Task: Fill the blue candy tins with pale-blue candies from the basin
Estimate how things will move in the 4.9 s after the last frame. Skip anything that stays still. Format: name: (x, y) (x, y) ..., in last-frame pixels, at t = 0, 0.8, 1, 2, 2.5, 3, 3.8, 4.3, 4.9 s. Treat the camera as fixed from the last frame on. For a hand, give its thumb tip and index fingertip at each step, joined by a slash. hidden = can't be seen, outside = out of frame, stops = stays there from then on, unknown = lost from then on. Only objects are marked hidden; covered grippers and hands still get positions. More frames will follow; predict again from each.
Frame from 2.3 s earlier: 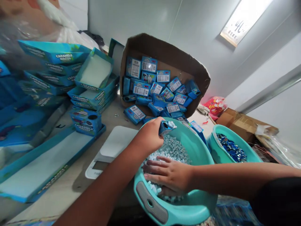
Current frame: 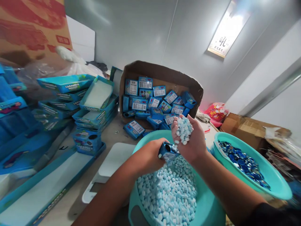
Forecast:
blue candy tin: (168, 151) (168, 152) (167, 153) (162, 141) hidden hidden (160, 140) (161, 138) (155, 131)
left hand: (164, 159)/(171, 151) (163, 161)/(170, 153) (163, 159)/(170, 153) (160, 150)/(166, 139) unknown
right hand: (186, 117)/(183, 117) (186, 119)/(182, 122) (185, 119)/(180, 123) (170, 136)/(169, 137) unknown

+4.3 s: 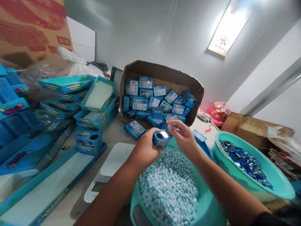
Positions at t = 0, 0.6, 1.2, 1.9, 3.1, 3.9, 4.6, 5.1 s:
blue candy tin: (161, 138) (155, 131) (161, 137) (168, 153) (167, 154) (169, 155) (170, 150) (137, 123)
handful of pale-blue candies: hidden hidden (164, 166) (171, 135) (171, 143) (174, 152) hidden hidden
left hand: (162, 145)/(164, 134) (160, 138)/(155, 126) (162, 147)/(162, 134) (164, 161)/(170, 151) (164, 161)/(169, 150) (165, 162)/(174, 151) (166, 158)/(172, 146) (143, 129)/(129, 112)

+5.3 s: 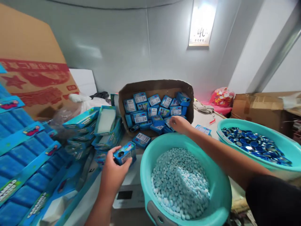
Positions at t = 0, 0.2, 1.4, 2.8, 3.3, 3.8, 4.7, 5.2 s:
blue candy tin: (125, 154) (125, 163) stops
blue candy tin: hidden hidden (156, 143) (166, 148) (161, 141) (160, 141) (163, 137) (168, 151)
left hand: (130, 158)/(120, 149) (127, 162)/(113, 153) (144, 139)/(154, 135) (131, 139)/(150, 135) (127, 142)/(146, 131) (127, 140)/(147, 130) (123, 142)/(147, 130) (173, 159)/(168, 143)
right hand: (169, 125)/(169, 124) (161, 132)/(164, 121) (158, 154)/(158, 144) (170, 147)/(166, 140) (160, 152)/(157, 134) (157, 156)/(154, 142) (162, 147)/(158, 140) (176, 156)/(169, 129)

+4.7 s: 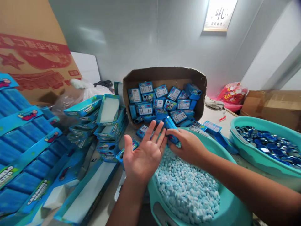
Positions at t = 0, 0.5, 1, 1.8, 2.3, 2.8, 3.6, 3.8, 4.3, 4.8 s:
blue candy tin: (172, 132) (179, 147) (167, 139) (169, 138) (168, 136) (169, 138) (172, 143) (177, 149) stops
left hand: (128, 133)/(155, 122) (184, 157)/(179, 138) (178, 143)/(167, 135) (176, 143)/(168, 135) (173, 143)/(167, 136) (173, 145)/(168, 137) (175, 151)/(171, 140) (178, 158)/(175, 148) (178, 158)/(175, 150) (178, 155)/(176, 145)
right hand: (170, 142)/(166, 134) (188, 154)/(181, 123) unknown

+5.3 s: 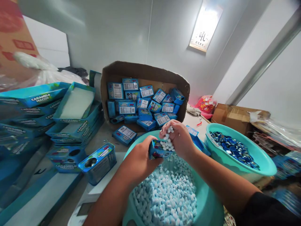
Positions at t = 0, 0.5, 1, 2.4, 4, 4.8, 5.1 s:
blue candy tin: (161, 149) (156, 146) (154, 143) (150, 140) (146, 137) (154, 145) (156, 148)
left hand: (160, 158)/(160, 147) (161, 150)/(155, 137) (160, 148)/(153, 136) (158, 144)/(149, 134) (153, 141)/(143, 131) (156, 153)/(153, 141) (158, 156)/(155, 145)
right hand: (170, 123)/(167, 130) (167, 126)/(156, 139) (164, 130)/(158, 136) (160, 130)/(153, 134) (132, 201)/(142, 191) (166, 120)/(159, 130) (167, 120)/(159, 125)

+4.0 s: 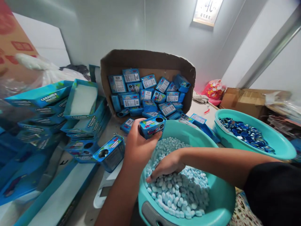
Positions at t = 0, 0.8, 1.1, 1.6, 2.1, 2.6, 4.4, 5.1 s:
blue candy tin: (152, 127) (161, 135) (163, 137) (164, 137) (152, 129) (156, 130) (150, 127) (160, 134)
handful of pale-blue candies: hidden (178, 125) (173, 122) (172, 128) hidden hidden hidden hidden
handful of pale-blue candies: hidden hidden hidden hidden hidden hidden (166, 148) (180, 127)
left hand: (160, 131)/(149, 122) (163, 142)/(160, 131) (166, 145)/(162, 135) (166, 145)/(162, 135) (162, 134)/(149, 125) (161, 136)/(152, 127) (158, 132)/(145, 124) (163, 142)/(158, 130)
right hand: (145, 185)/(153, 177) (172, 109)/(165, 120) (173, 108)/(164, 114) (179, 100)/(171, 119) (163, 140)/(164, 145) (152, 174)/(146, 172) (162, 139)/(157, 137) (178, 118)/(175, 117)

